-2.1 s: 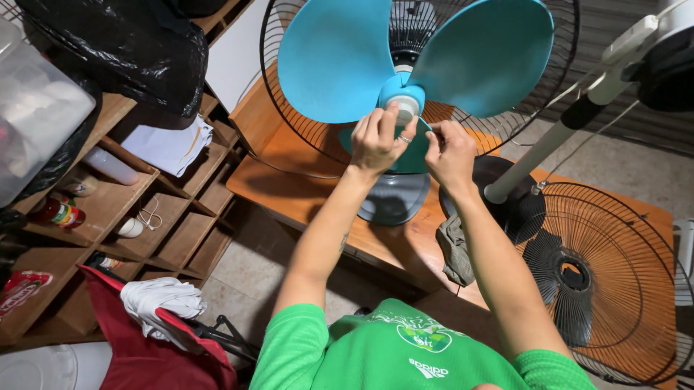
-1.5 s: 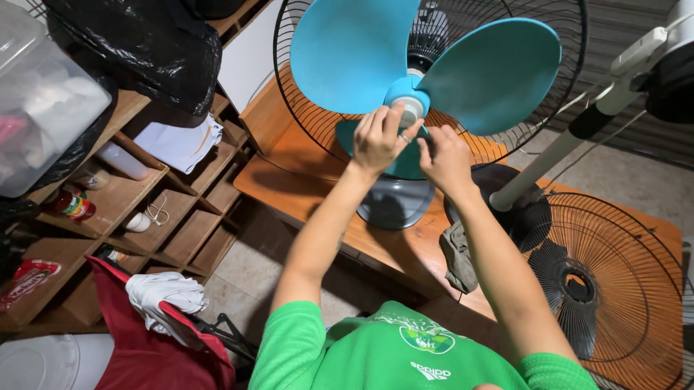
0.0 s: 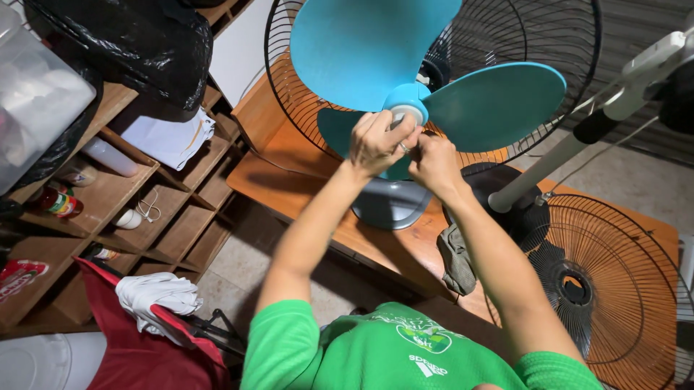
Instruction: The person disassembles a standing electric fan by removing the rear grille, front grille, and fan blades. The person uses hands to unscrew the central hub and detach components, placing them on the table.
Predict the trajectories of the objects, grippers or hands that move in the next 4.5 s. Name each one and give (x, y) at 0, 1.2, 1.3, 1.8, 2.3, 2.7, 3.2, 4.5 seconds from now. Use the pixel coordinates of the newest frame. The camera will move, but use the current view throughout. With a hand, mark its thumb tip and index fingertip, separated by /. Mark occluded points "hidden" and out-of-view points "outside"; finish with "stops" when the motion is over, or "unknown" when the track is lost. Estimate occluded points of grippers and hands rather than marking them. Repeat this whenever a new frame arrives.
left hand: (418, 130)/(414, 119) (414, 137)/(416, 115) (413, 141)/(421, 122) (415, 136)/(414, 115) (417, 130)/(410, 109) (415, 131)/(415, 109) (418, 131)/(419, 110) (411, 139)/(429, 118)
right hand: (417, 154)/(417, 149) (419, 149)/(420, 138) (418, 149)/(421, 138) (418, 145)/(423, 144) (419, 146)/(423, 144) (419, 148)/(424, 143) (423, 149)/(425, 141) (422, 149)/(426, 137)

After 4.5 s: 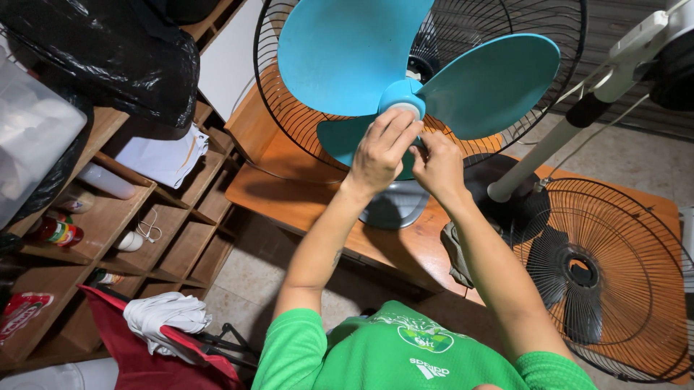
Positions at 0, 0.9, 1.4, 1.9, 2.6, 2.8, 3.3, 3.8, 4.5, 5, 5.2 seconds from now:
left hand: (401, 140)/(417, 118) (408, 138)/(408, 114) (407, 139)/(410, 116) (404, 141)/(414, 122) (411, 135)/(403, 102) (406, 134)/(413, 103) (405, 136)/(407, 105) (411, 131)/(393, 112) (398, 141)/(412, 118) (412, 131)/(403, 116) (407, 142)/(415, 121)

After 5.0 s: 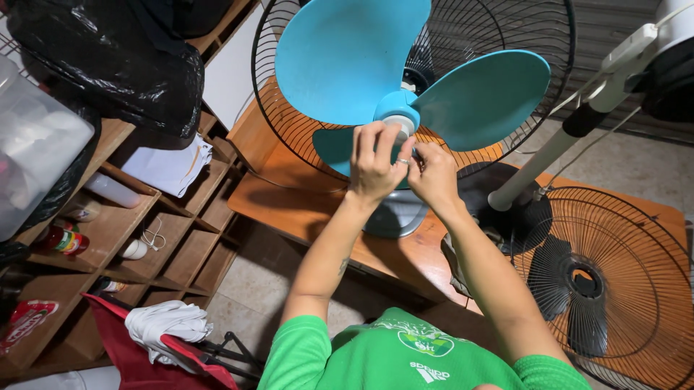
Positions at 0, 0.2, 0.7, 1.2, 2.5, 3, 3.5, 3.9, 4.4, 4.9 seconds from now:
round white blade cap: (397, 129) (398, 129) (395, 128) (395, 129) (405, 129) (406, 128) (402, 134) (401, 150) (417, 199) (491, 223)
left hand: (408, 140)/(399, 126) (403, 151)/(410, 131) (401, 146)/(403, 127) (396, 151)/(408, 129) (408, 157)/(420, 145) (410, 147)/(409, 128) (405, 149)/(402, 132) (393, 168)/(401, 155) (411, 217)/(398, 197) (418, 230)/(411, 212)
right hand: (410, 158)/(410, 149) (408, 157)/(411, 149) (410, 159)/(411, 152) (408, 160)/(412, 153) (418, 163)/(420, 158) (415, 162)/(417, 154) (412, 164)/(414, 156) (415, 163)/(415, 154) (420, 220)/(432, 183) (480, 232)/(503, 214)

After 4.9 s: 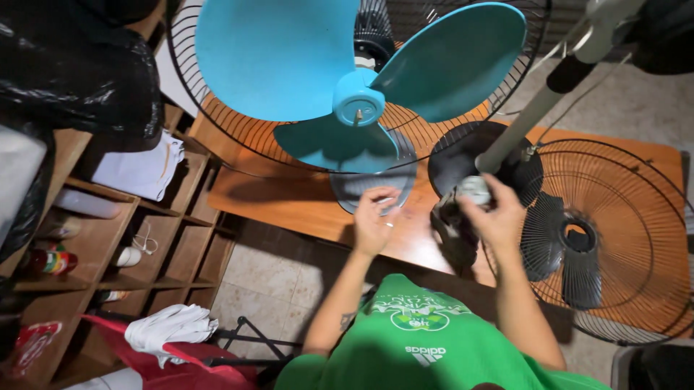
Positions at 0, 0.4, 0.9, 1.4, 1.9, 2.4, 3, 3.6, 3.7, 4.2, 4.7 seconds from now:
blue three-blade fan propeller: (359, 99) (359, 99) (359, 99) (359, 99) (353, 94) (355, 95) (359, 100) (354, 108) (353, 107) (354, 115) (373, 119)
round white blade cap: (473, 192) (543, 227) (539, 232) (538, 253) stops
left hand: (399, 210)/(389, 192) (372, 195)/(364, 182) (343, 175)/(336, 164) (348, 135)/(321, 125) (352, 119)/(326, 116) (359, 116)/(324, 123) (364, 121)/(326, 127) (356, 124)/(321, 133) (357, 126)/(322, 134) (358, 130)/(321, 138) (365, 160)/(342, 158)
right hand: (463, 200)/(486, 178) (531, 228)/(558, 225) (528, 230)/(554, 227) (422, 153)/(430, 125) (362, 120)/(384, 94) (365, 112)/(385, 97) (369, 114)/(388, 103) (367, 127)/(384, 122) (367, 127)/(384, 122) (366, 132)/(383, 119) (386, 131)/(401, 114)

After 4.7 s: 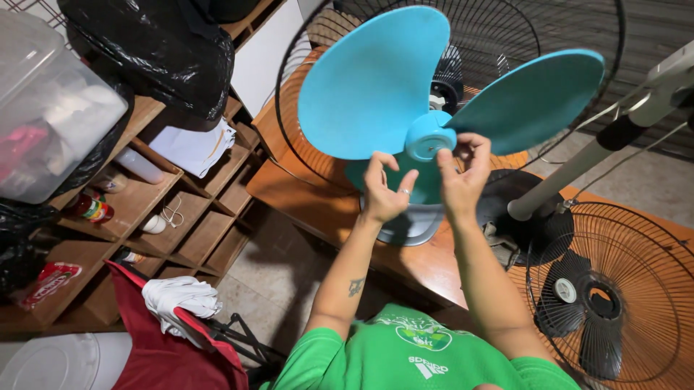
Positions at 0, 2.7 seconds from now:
blue three-blade fan propeller: (430, 136) (506, 219)
right hand: (441, 149)/(458, 137) (515, 223)/(486, 212)

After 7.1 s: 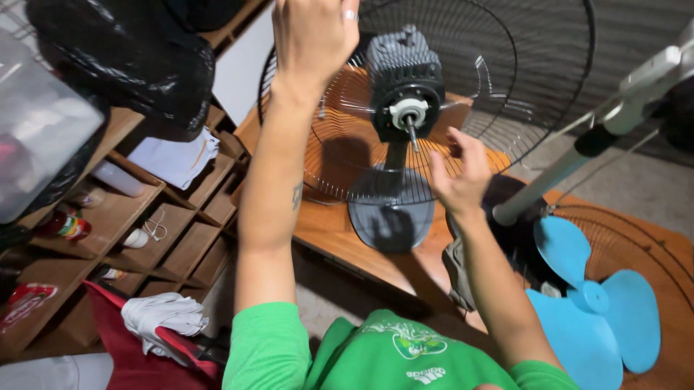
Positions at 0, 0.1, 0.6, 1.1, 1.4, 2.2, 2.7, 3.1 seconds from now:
left hand: outside (337, 5)/outside (286, 38)/(291, 19) (281, 42)/(291, 28) (282, 43)/(293, 29) (292, 38)/(300, 24) (289, 40)/(299, 25) (289, 42)/(297, 29)
right hand: (438, 152)/(456, 129) (415, 139)/(442, 111) (405, 129)/(416, 101) (407, 137)/(411, 103) (419, 130)/(397, 107) (395, 141)/(429, 108) (388, 126)/(422, 102) (403, 135)/(399, 108)

